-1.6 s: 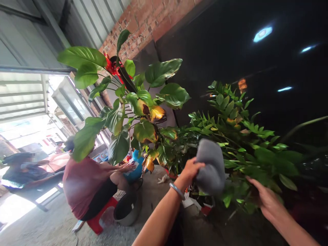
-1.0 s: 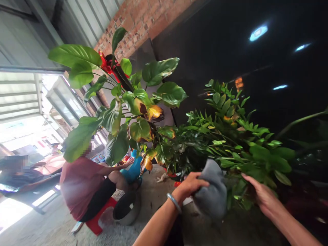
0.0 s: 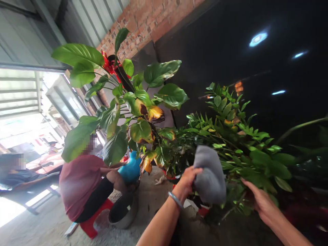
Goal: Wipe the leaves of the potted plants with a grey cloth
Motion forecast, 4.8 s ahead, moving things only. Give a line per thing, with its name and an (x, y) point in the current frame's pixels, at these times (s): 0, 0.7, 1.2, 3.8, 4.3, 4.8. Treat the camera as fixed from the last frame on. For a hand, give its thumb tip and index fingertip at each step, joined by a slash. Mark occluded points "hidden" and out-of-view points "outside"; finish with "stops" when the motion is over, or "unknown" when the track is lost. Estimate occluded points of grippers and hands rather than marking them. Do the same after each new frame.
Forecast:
grey cloth: (210, 175) (205, 209) (198, 189) (200, 207) (199, 184) (207, 175)
left hand: (205, 171)/(203, 170) (198, 197)/(200, 190) (188, 185)/(189, 181) (192, 197)/(192, 195) (197, 181)/(197, 178) (203, 176)/(202, 176)

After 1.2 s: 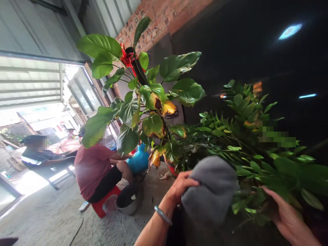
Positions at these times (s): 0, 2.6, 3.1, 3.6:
grey cloth: (210, 190) (210, 208) (210, 185) (220, 177)
left hand: (200, 184)/(201, 180) (203, 197)/(202, 194) (209, 181)/(209, 179) (216, 177)/(215, 177)
right hand: (260, 189)/(263, 186) (255, 189)/(256, 188) stops

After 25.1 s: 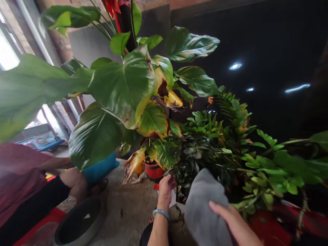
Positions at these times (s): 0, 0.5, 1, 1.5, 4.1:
grey cloth: (207, 209) (223, 204) (222, 185) (221, 167) (171, 178)
right hand: (211, 196)/(211, 197) (225, 187)/(226, 188) unknown

